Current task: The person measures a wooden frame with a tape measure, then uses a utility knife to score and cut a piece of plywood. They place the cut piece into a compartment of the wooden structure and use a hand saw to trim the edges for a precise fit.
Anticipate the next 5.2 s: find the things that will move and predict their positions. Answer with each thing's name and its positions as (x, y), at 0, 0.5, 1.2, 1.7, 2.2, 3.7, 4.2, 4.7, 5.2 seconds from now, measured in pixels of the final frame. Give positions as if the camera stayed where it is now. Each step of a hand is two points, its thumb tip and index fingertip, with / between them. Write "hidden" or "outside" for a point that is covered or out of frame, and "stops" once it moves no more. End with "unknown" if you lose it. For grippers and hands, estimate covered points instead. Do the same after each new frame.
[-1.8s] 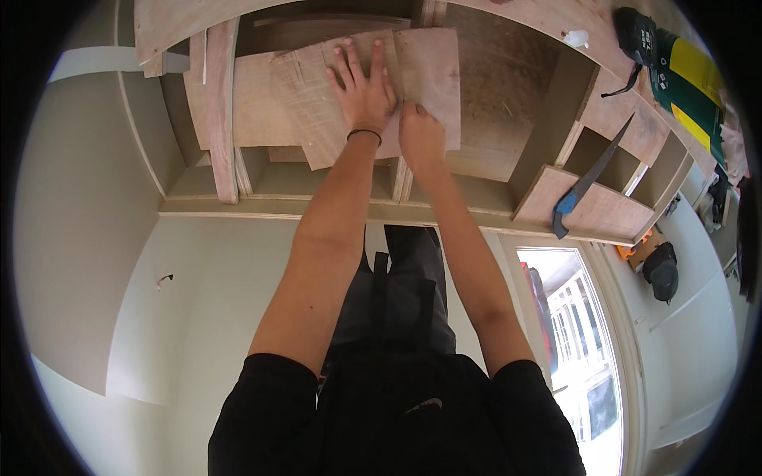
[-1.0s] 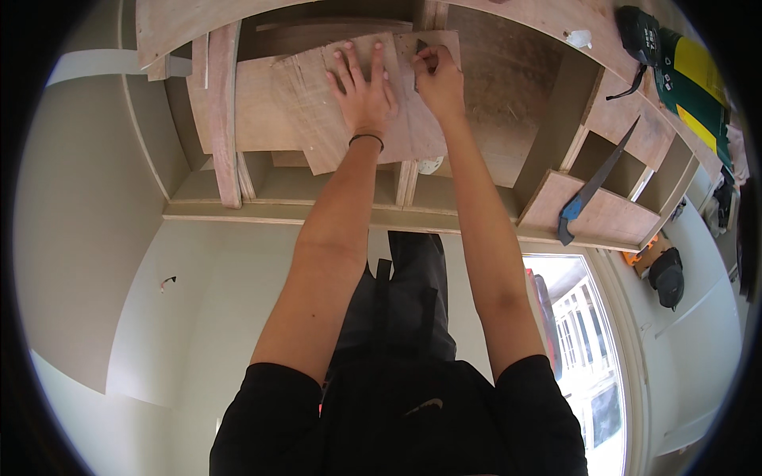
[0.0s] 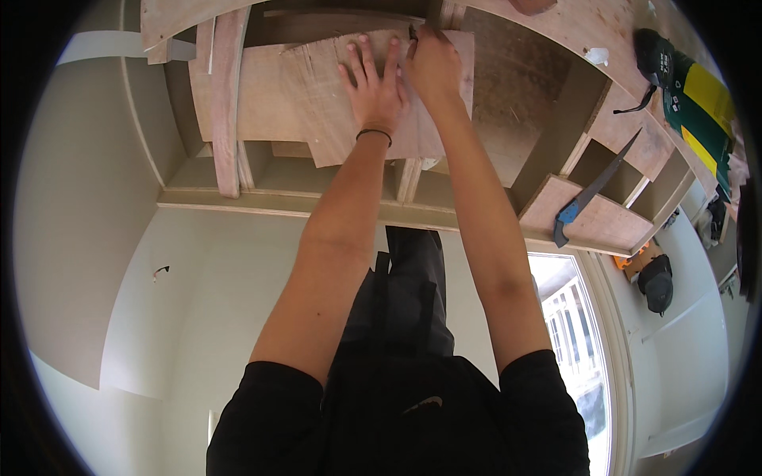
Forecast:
small utility knife blade: (412, 33) (417, 110) (446, 102) (443, 81) (424, 41) (422, 76) (421, 131) (436, 132) (413, 32)
right hand: (413, 43)/(419, 41) (419, 121)/(422, 118) (442, 111)/(447, 109) (445, 82)/(443, 80) (424, 47)/(427, 35) (424, 92)/(418, 83) (427, 148)/(421, 134) (436, 140)/(436, 132) (414, 36)/(417, 32)

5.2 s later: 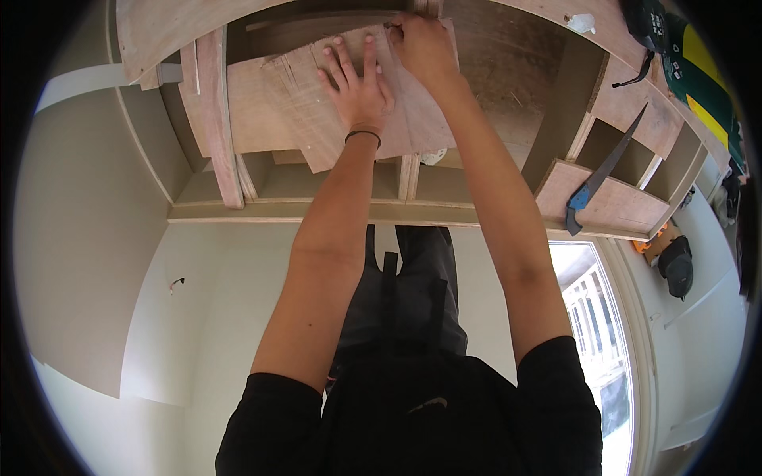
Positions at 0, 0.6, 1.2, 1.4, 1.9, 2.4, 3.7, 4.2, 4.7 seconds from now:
small utility knife blade: (392, 26) (388, 30) (411, 97) (424, 60) (395, 28) (389, 29) (389, 25) (387, 30) (416, 159)
right hand: (393, 30)/(396, 26) (393, 45)/(395, 37) (419, 97)/(419, 95) (421, 63)/(428, 56) (392, 30)/(397, 23) (392, 39)/(396, 35) (391, 33)/(397, 33) (390, 41)/(395, 39) (417, 180)/(417, 174)

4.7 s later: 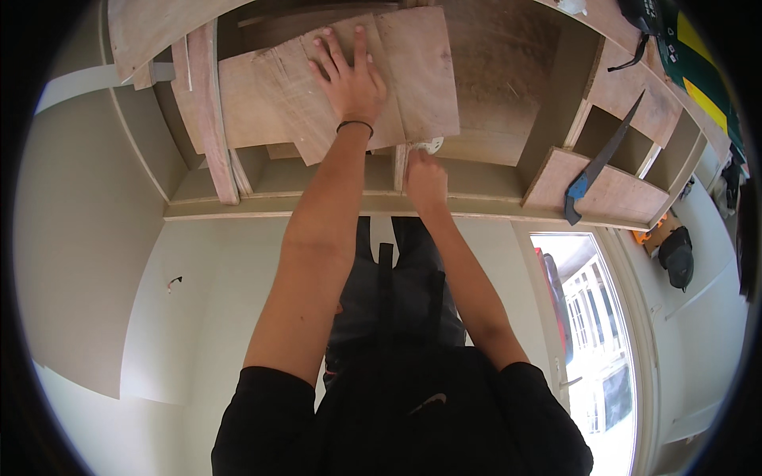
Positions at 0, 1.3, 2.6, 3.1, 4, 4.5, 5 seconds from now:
small utility knife blade: (411, 149) (396, 86) hidden hidden hidden hidden hidden
square plywood piece with a rough edge: (327, 92) (327, 92) (279, 111) (248, 118) (241, 131) stops
square plywood piece with a scored line: (407, 75) (407, 75) (407, 75) (407, 75) (397, 87) (454, 129) (439, 120)
long pale plywood board: (245, 101) (245, 101) (245, 101) (245, 101) (245, 101) (365, 92) (353, 95)
left hand: (369, 59)/(362, 28) (368, 59)/(360, 28) (241, 115)/(238, 115) (218, 111)/(204, 122) (369, 93)/(338, 71) (379, 43)/(364, 24) (378, 47)/(360, 35)
right hand: (412, 171)/(413, 164) (399, 98)/(401, 95) unknown

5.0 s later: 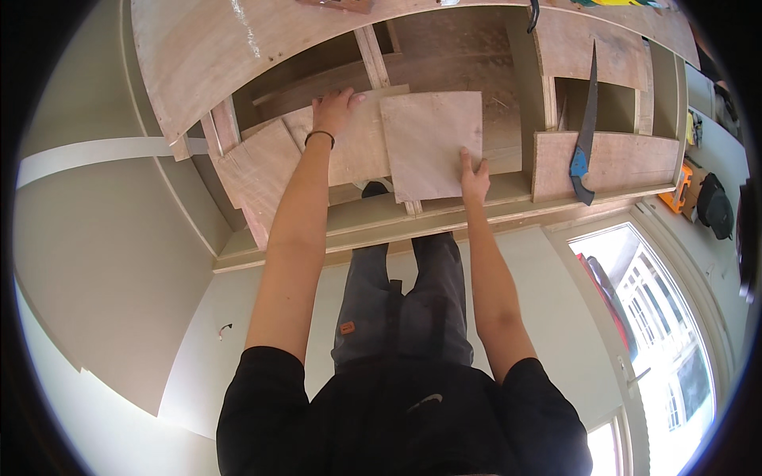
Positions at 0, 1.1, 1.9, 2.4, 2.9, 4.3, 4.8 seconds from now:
square plywood piece with a scored line: (432, 145) (402, 140) (402, 146) (418, 167) (444, 133) (375, 238) (454, 203)
long pale plywood board: (352, 140) (333, 151) (336, 157) (327, 160) (332, 182) (357, 178) (357, 178)
hand saw with a blue handle: (586, 134) (586, 134) (586, 134) (586, 134) (586, 134) (583, 131) (606, 284)
left hand: (362, 97)/(348, 92) (219, 190)/(220, 192) (236, 193)/(226, 189) (387, 116)/(381, 110) (383, 134)/(378, 127) (358, 247)/(338, 232) (428, 207)/(426, 197)
right hand: (463, 151)/(481, 160) (428, 153)/(430, 144) (430, 159)/(433, 147) (442, 180)/(449, 167) (470, 135)/(487, 139) (558, 177)/(570, 170) (550, 296)/(560, 300)

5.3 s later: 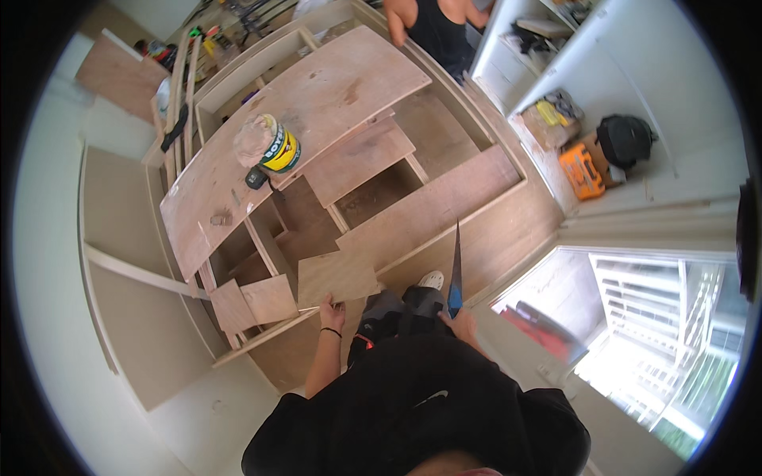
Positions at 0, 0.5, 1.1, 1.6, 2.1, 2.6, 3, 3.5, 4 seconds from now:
square plywood piece with a scored line: (337, 278) (372, 263) (391, 265) (385, 234) (383, 193) (386, 192) (387, 196) (395, 205) (390, 205)
hand saw with a blue handle: (456, 278) (500, 235) (506, 201) (477, 129) (460, 118) (480, 163) (435, 125) (435, 141) (431, 142)
rectangular plywood board with a dark stain: (357, 158) (357, 158) (357, 158) (357, 158) (357, 158) (357, 158) (357, 158) (368, 172) (365, 173)
left hand: (328, 292)/(330, 291) (370, 280)/(371, 280) (400, 281)/(398, 284) (392, 250)/(393, 251) (396, 210)/(392, 220) (345, 195)/(347, 209) (341, 195)/(344, 199) (356, 209)/(355, 215) (388, 221)/(377, 240)
right hand: (442, 315)/(457, 316) (507, 285)/(513, 278) (548, 230)/(547, 219) (510, 170)/(513, 163) (507, 179)/(508, 170) (483, 179)/(491, 181) (422, 145)/(427, 147) (433, 160)/(439, 158) (425, 153)/(425, 152)

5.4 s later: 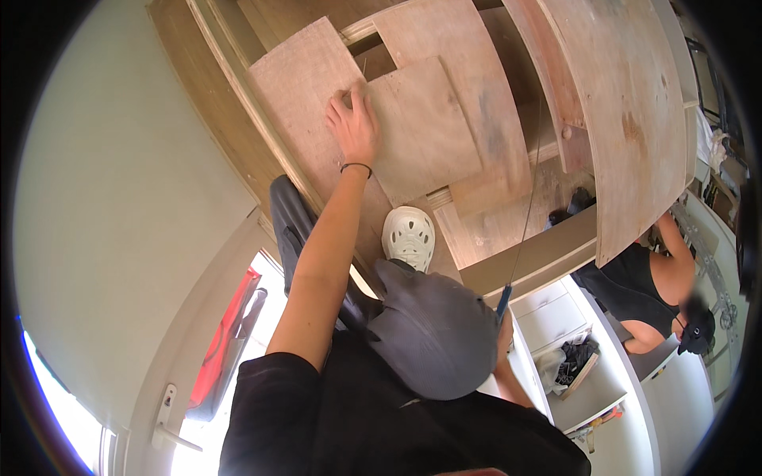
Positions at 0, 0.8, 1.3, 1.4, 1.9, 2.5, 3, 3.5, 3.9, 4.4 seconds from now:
square plywood piece with a scored line: (417, 130) (415, 140) (417, 140) (418, 140) (419, 142) (421, 144) (422, 145) (420, 145) (424, 145) (419, 140)
hand saw with a blue handle: (513, 274) (470, 181) (464, 169) (462, 170) (464, 179) (449, 167) (446, 181) (425, 140) (409, 121) (433, 157)
left hand: (368, 101)/(358, 86) (372, 92)/(365, 94) (375, 81)/(369, 87) (373, 79)/(367, 84) (373, 85)/(366, 89) (381, 97)/(373, 99) (390, 102)/(378, 104) (390, 104)/(381, 108) (383, 106)/(375, 103) (373, 103)/(353, 69)
right hand: (485, 313)/(494, 313) (484, 258)/(493, 249) (485, 249)/(500, 244) (483, 247)/(498, 242) (486, 253)/(497, 245) (471, 241)/(486, 230) (465, 259)/(481, 248) (441, 200)/(459, 203) (425, 173)/(442, 180) (445, 213)/(462, 215)

